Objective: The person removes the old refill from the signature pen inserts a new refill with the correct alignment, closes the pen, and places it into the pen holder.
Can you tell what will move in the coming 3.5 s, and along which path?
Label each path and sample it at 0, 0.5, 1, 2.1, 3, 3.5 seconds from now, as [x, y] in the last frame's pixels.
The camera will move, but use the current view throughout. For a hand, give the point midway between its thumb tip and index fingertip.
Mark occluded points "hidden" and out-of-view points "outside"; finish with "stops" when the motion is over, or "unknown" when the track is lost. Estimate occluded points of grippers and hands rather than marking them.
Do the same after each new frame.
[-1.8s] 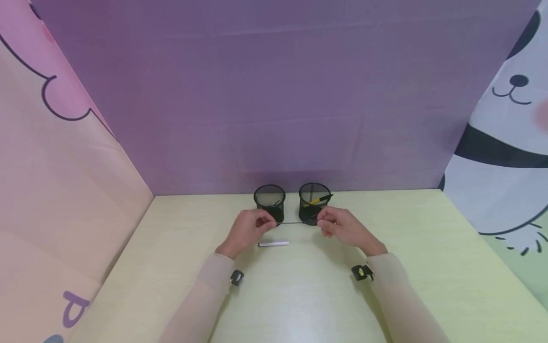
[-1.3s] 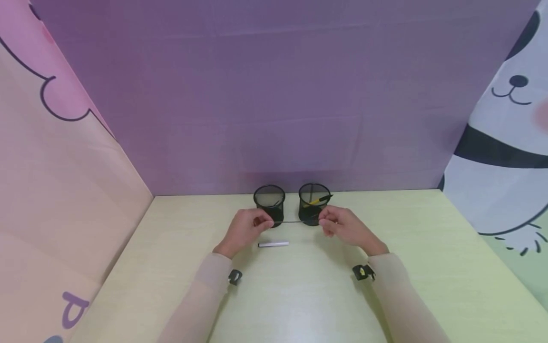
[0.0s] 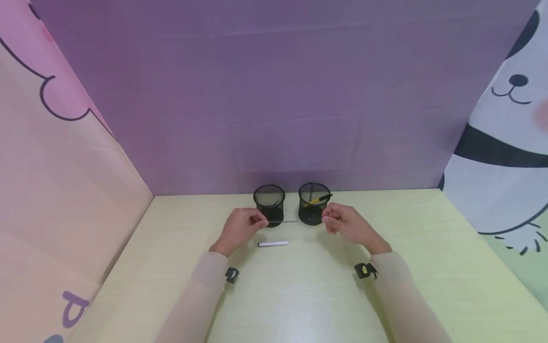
thin black pen refill: [282, 222] [280, 227] [277, 230] [275, 236] stops
left hand: [269, 223] [266, 227] [266, 230] [263, 235] [267, 206] [275, 196]

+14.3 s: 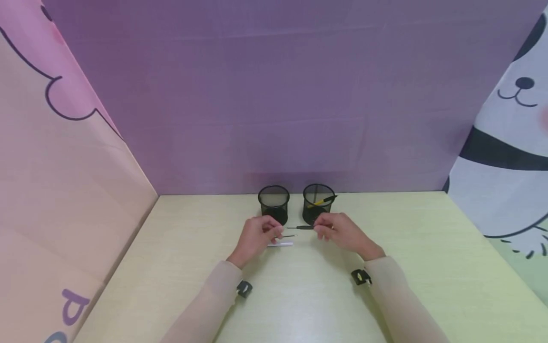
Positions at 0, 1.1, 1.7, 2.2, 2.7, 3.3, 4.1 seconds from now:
white pen barrel: [279, 245] [279, 245] [279, 245] [279, 245] [279, 245] [279, 244] [276, 231]
left hand: [283, 230] [283, 229] [282, 225] [276, 237] [272, 241] [271, 244] [268, 233]
right hand: [316, 229] [316, 229] [318, 226] [321, 225] [322, 225] stops

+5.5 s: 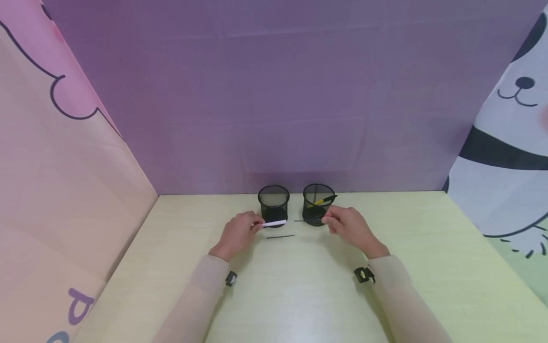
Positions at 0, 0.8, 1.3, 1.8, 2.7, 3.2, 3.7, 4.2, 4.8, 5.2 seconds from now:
white pen barrel: [273, 224] [275, 223] [277, 224] [278, 224] [282, 225] [283, 226] stops
left hand: [265, 226] [267, 225] [269, 225] [271, 225] [274, 226] stops

